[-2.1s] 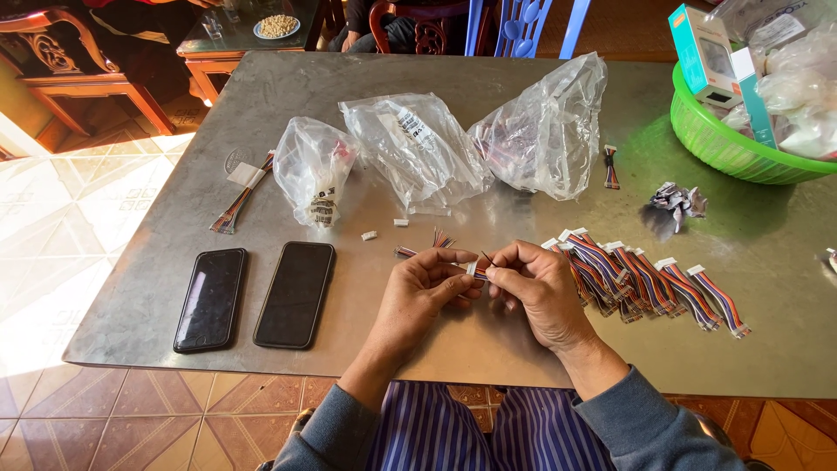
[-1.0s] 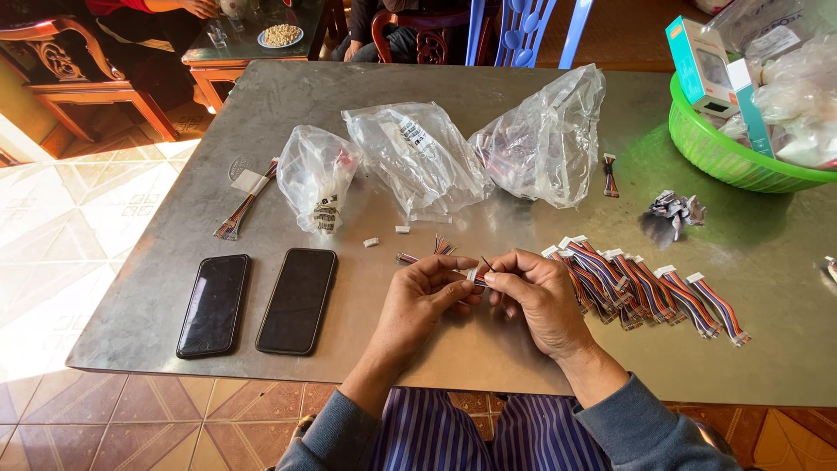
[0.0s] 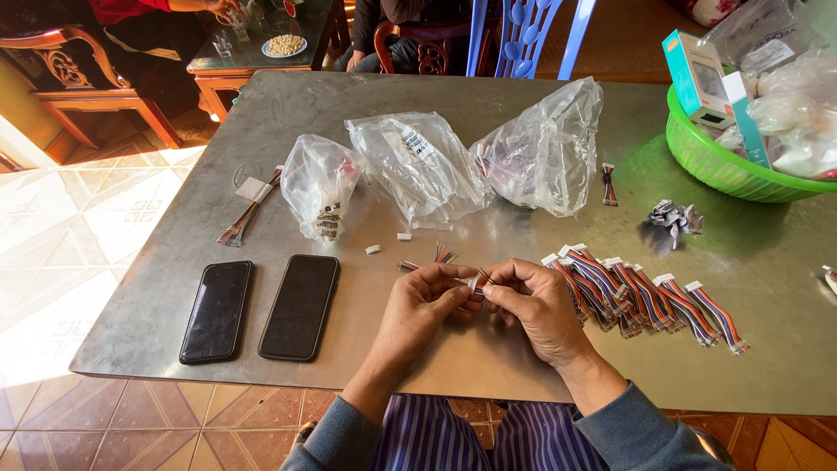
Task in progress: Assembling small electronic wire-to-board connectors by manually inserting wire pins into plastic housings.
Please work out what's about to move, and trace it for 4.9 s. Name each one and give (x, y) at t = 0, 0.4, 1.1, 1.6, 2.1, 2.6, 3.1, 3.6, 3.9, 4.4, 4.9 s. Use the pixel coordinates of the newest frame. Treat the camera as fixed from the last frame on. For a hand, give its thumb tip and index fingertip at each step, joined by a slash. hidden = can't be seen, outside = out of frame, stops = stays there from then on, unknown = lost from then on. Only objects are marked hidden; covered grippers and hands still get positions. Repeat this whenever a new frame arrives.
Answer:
left hand: (471, 292)/(476, 271) (469, 293)/(474, 273) (467, 293)/(472, 274) (468, 292)/(473, 272) (468, 285)/(471, 275) (471, 278)/(475, 273) (477, 286)/(472, 288) (476, 288)/(472, 294) (479, 283)/(473, 286) (472, 285)/(468, 291) (479, 285)/(480, 279)

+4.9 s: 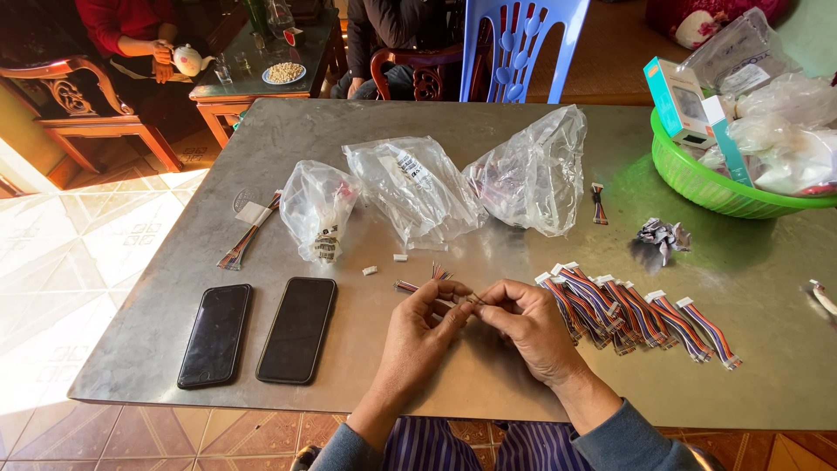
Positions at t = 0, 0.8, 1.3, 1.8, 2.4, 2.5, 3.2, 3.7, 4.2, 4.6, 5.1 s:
left hand: (473, 306)/(474, 300) (458, 306)/(470, 299) (456, 310)/(468, 302) (463, 301)/(466, 310) (461, 299)/(465, 306) (461, 299)/(465, 306) (467, 311)/(469, 304) (466, 313)/(468, 300) stops
right hand: (478, 308)/(474, 316) (476, 306)/(476, 316) (475, 310)/(475, 317) (474, 311)/(475, 317) (475, 308)/(475, 315) (476, 307)/(474, 313) (480, 306)/(482, 313) (485, 307)/(489, 315) stops

